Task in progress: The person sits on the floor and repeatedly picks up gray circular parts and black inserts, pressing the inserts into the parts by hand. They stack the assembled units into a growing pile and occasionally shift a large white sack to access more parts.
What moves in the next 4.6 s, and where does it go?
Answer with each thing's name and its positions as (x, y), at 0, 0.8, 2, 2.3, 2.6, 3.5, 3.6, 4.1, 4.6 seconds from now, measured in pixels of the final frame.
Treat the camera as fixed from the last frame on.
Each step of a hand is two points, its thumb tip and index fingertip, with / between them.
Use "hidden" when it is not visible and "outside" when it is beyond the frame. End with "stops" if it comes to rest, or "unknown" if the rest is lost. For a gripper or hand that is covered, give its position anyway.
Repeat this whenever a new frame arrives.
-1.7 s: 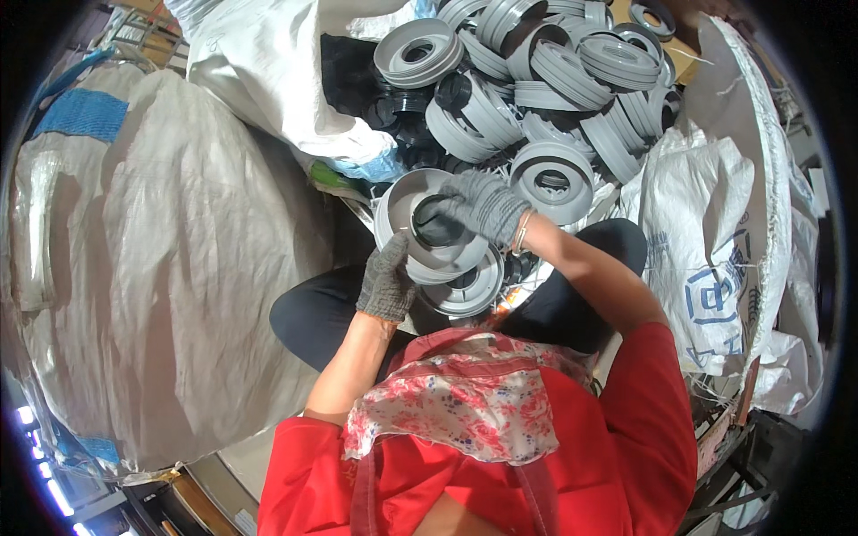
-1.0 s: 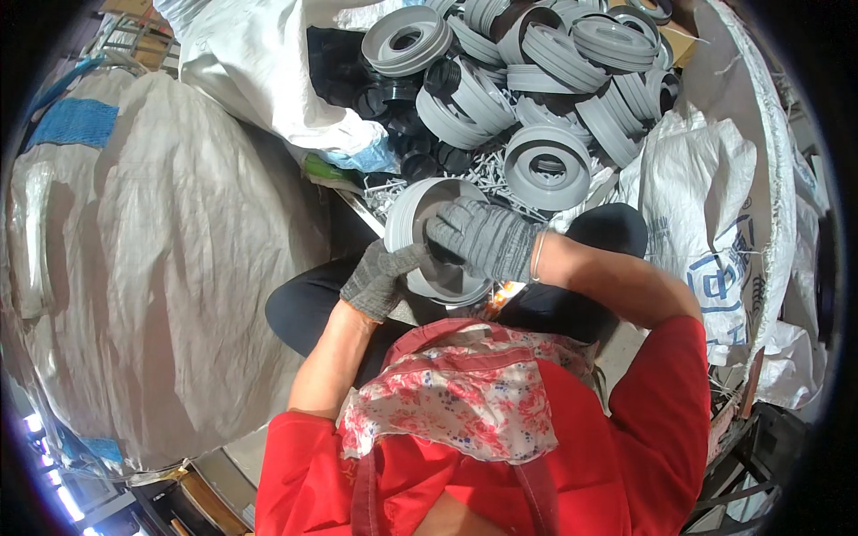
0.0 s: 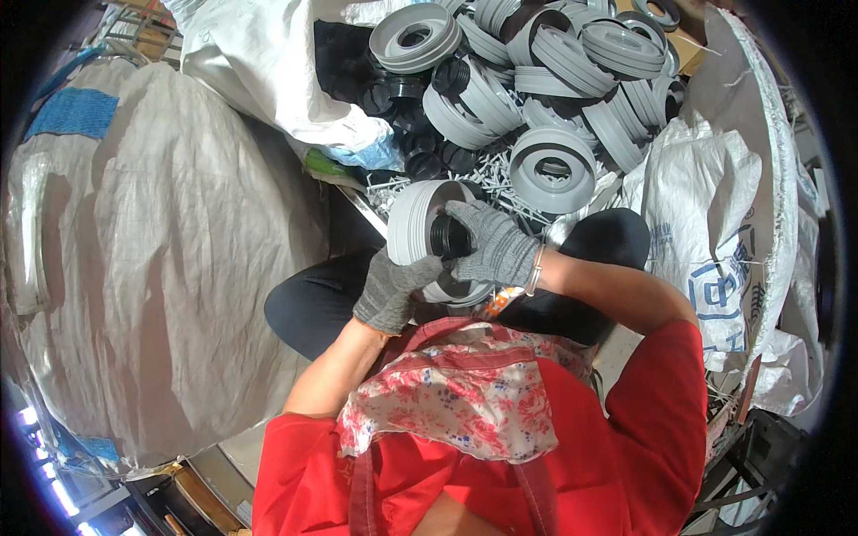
gray circular part: (432, 234) (437, 264) (437, 230) (469, 276) stops
gray circular part: (552, 170) (552, 170) (533, 174) (499, 159) (400, 178) (448, 218) (447, 216) (440, 192) (542, 169)
black round insert: (450, 237) (451, 264) (447, 236) (465, 235) stops
black round insert: (450, 76) (450, 76) (450, 76) (450, 76) (445, 75) (455, 227) (458, 223) (465, 194) (539, 180)
left hand: (444, 264)/(436, 235) (417, 254)/(436, 237) (468, 292)/(464, 240) (451, 234)/(420, 185) (379, 197)/(391, 179) (423, 223)/(436, 199) (434, 224)/(441, 199) (473, 253)/(445, 207) (412, 137)/(406, 129)
right hand: (453, 273)/(447, 208) (462, 283)/(433, 255) (535, 173)/(529, 146) (537, 131)/(525, 107) (453, 83)/(442, 66) (468, 237)/(439, 211) (465, 239)/(440, 201) (471, 192)/(471, 188) (459, 43)/(459, 37)

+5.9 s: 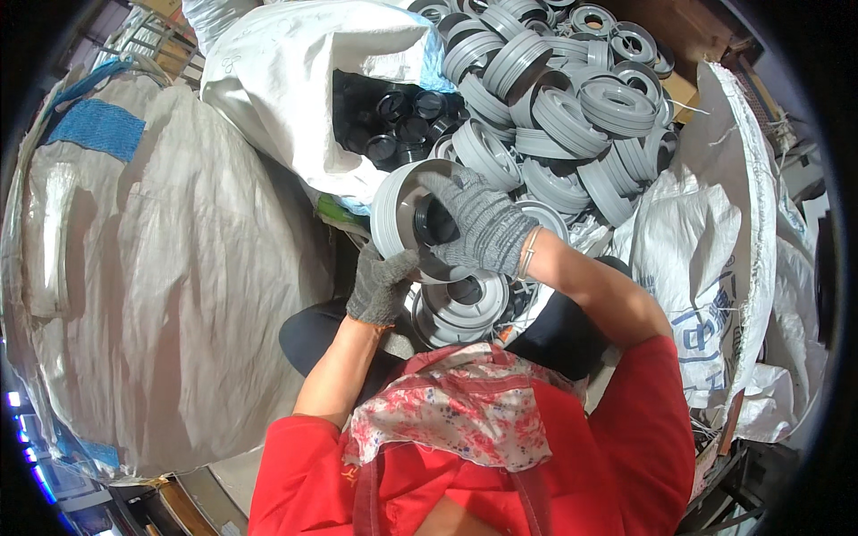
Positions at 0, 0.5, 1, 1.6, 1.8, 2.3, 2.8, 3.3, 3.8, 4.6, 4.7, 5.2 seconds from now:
gray circular part: (424, 221) (446, 266) (430, 239) (432, 239) (428, 245) (446, 253) (488, 307) stops
gray circular part: (487, 154) (487, 154) (487, 154) (487, 154) (487, 154) (487, 154) (466, 134) (372, 198) (409, 210) (477, 245) (490, 239) (512, 287)
gray circular part: (448, 154) (448, 154) (448, 154) (448, 154) (448, 154) (448, 154) (448, 154) (448, 154) (448, 154) (448, 154) (448, 154) (450, 180)
black round insert: (434, 220) (441, 231) (448, 243) (452, 240) (449, 249) (464, 264) (479, 278) (492, 291) (492, 291) hidden hidden hidden
black round insert: hidden hidden hidden hidden hidden hidden hidden (444, 110) (426, 214) (454, 232) (471, 231) (521, 276)
left hand: (410, 255)/(413, 222) (412, 268)/(425, 242) (427, 275)/(426, 247) (443, 281)/(432, 250) (441, 287)/(424, 252) (467, 311)/(449, 259) (386, 230)/(384, 226) (359, 208)/(354, 192) (392, 234)/(397, 220) (475, 310)/(459, 240) (458, 296)/(467, 246) (449, 204)/(447, 194)
right hand: (437, 244)/(434, 181) (456, 273)/(436, 259) (444, 272)/(444, 215) (439, 259)/(453, 213) (445, 281)/(457, 237) (483, 231)/(483, 212) (463, 161)/(478, 124) (450, 129)/(443, 115) (421, 233)/(422, 171) (485, 244)/(461, 229) (504, 227)/(471, 220) (497, 179)/(504, 169)

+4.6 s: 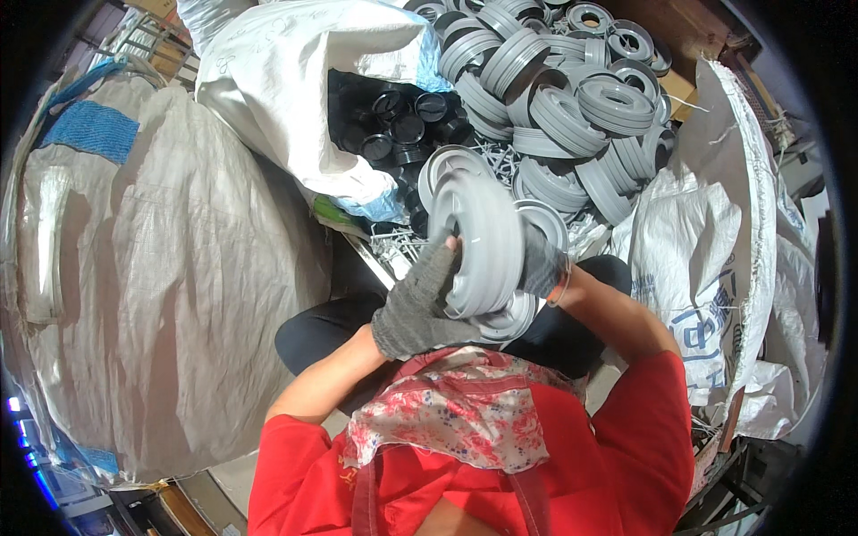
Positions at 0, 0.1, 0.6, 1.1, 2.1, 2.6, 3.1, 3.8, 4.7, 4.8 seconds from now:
gray circular part: (476, 244) (489, 238) (509, 293) stops
gray circular part: (448, 172) (448, 172) (448, 178) (377, 195) (458, 213) (505, 223) (532, 265) stops
gray circular part: (483, 99) (483, 99) (483, 99) (483, 99) (483, 99) (483, 99) (422, 89) (393, 185) (440, 228) (437, 217)
black round insert: (452, 230) (469, 230) (520, 274) (520, 274) (520, 274) hidden hidden hidden hidden hidden
black round insert: hidden hidden hidden (444, 147) (474, 209) (502, 211) (530, 252) stops
black round insert: hidden hidden hidden hidden hidden hidden hidden (394, 171) (415, 185) (418, 187)
left hand: (475, 310)/(458, 240) (457, 296)/(466, 245) (447, 202)/(444, 193) (388, 203)/(385, 197) (466, 235)/(459, 206) (517, 293)/(524, 226) (397, 199)/(381, 177) (363, 195)/(372, 185) (400, 227)/(420, 200) (409, 223)/(424, 195)
right hand: (484, 243)/(460, 228) (503, 226)/(469, 219) (495, 177)/(502, 167) (448, 131)/(452, 125) (473, 238)/(475, 182) (532, 144)/(527, 151) (421, 129)/(422, 116) (398, 148)/(401, 137) (459, 238)/(426, 230) (452, 237)/(421, 215)

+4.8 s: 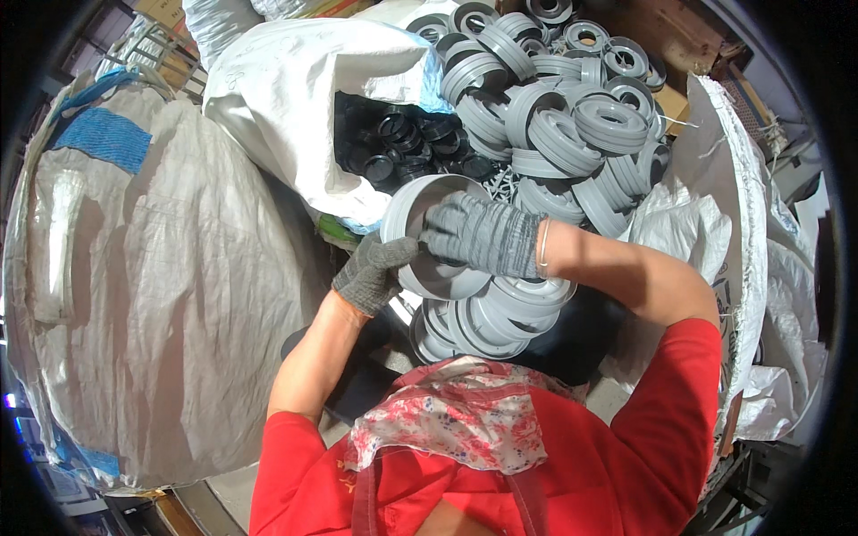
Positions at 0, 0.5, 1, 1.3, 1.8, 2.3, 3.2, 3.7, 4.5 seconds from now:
gray circular part: (438, 237) (415, 210) (427, 243) (432, 275) stops
gray circular part: (611, 123) (611, 123) (611, 123) (596, 99) (351, 198) (391, 197) (420, 225) (411, 205) (426, 249)
gray circular part: (564, 142) (564, 142) (564, 142) (564, 142) (564, 142) (564, 142) (564, 142) (564, 142) (454, 155)
black round insert: (420, 208) (434, 218) (423, 233) (425, 255) (425, 255) hidden hidden hidden hidden
black round insert: hidden hidden hidden hidden (417, 175) (404, 194) (428, 227) (425, 204) (416, 231)
left hand: (412, 243)/(426, 216) (439, 253)/(419, 216) (447, 300)/(433, 238) (420, 241)/(412, 213) (340, 206)/(335, 195) (380, 222)/(383, 206) (401, 221)/(413, 210) (419, 227)/(414, 205) (400, 217)/(386, 182)
right hand: (452, 256)/(423, 235) (424, 230)/(438, 216) (519, 127)/(522, 107) (568, 109)/(593, 84) (411, 172)/(422, 164) (405, 214)/(401, 168) (434, 247)/(419, 208) (426, 217)/(445, 221) (479, 118)/(471, 126)

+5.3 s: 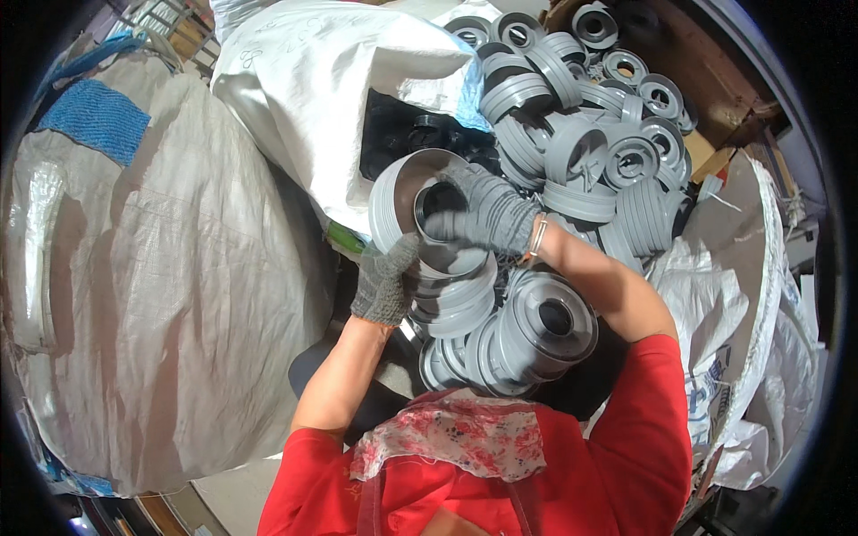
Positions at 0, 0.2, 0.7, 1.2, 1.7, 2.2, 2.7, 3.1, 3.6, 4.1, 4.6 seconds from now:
gray circular part: (426, 214) (436, 224) (442, 226) (446, 233) (445, 257) stops
gray circular part: (576, 155) (576, 155) (576, 155) (584, 145) (405, 145) (355, 150) (435, 206) (456, 243) (423, 195) (403, 199) (417, 209)
gray circular part: (516, 98) (516, 98) (516, 98) (516, 98) (516, 98) (516, 98) (516, 98) (516, 98) (516, 98) (508, 101) (386, 99)
black round insert: (441, 210) (453, 227) (464, 232) (447, 230) (436, 234) stops
black round insert: hidden hidden hidden hidden hidden hidden (446, 204) (445, 201) (444, 197) (399, 195) (400, 195)
left hand: (409, 236)/(413, 221) (422, 255)/(418, 232) (457, 270)/(445, 230) (469, 294)/(448, 234) (436, 181)/(413, 153) (389, 177)/(368, 160) (416, 223)/(421, 213) (418, 231)/(430, 220) (437, 234)/(423, 201) (437, 247)/(410, 191) (407, 127)/(397, 118)
right hand: (437, 219)/(444, 177) (454, 258)/(455, 195) (461, 246)/(472, 220) (539, 140)/(574, 137) (462, 194)/(458, 181) (481, 148)/(484, 140) (446, 238)/(447, 168) (470, 259)/(445, 236) (439, 227)/(453, 163) (495, 97)/(497, 88) (427, 144)/(426, 138)

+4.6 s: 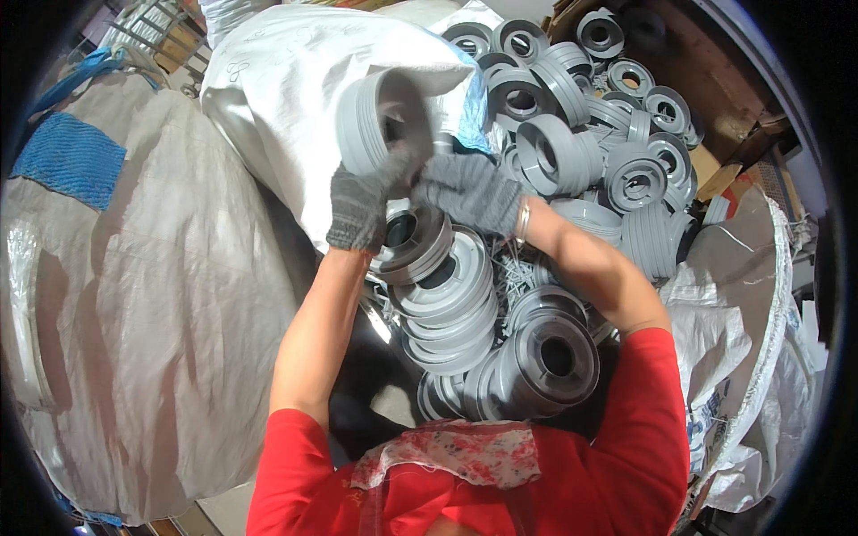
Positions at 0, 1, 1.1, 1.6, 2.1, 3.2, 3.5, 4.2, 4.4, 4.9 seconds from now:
gray circular part: (383, 126) (422, 235) (429, 255) (410, 241) (383, 203) hidden hidden hidden hidden (393, 188)
gray circular part: (552, 154) (552, 154) (552, 154) (552, 154) (563, 156) (402, 208) (426, 252) (418, 255) (409, 243) (367, 163)
black round insert: hidden (430, 238) (435, 264) (429, 234) (376, 196) hidden hidden hidden hidden hidden
black round insert: hidden hidden hidden hidden hidden (417, 201) (438, 248) (432, 237) (422, 232) hidden
left hand: (407, 158)/(396, 144) (397, 256)/(401, 221) (395, 262)/(403, 231) (424, 276)/(407, 230) (411, 233)/(388, 190) (366, 223)/(378, 197) (396, 266)/(403, 237) (425, 286)/(412, 240) (435, 289)/(414, 242) (383, 192)/(353, 150)
right hand: (428, 173)/(427, 165) (438, 249)/(422, 201) (444, 266)/(419, 234) (440, 252)/(442, 181) (581, 149)/(593, 139) (421, 190)/(419, 159) (439, 279)/(432, 204) (428, 261)/(448, 204) (427, 253)/(446, 241) (511, 185)/(525, 160)

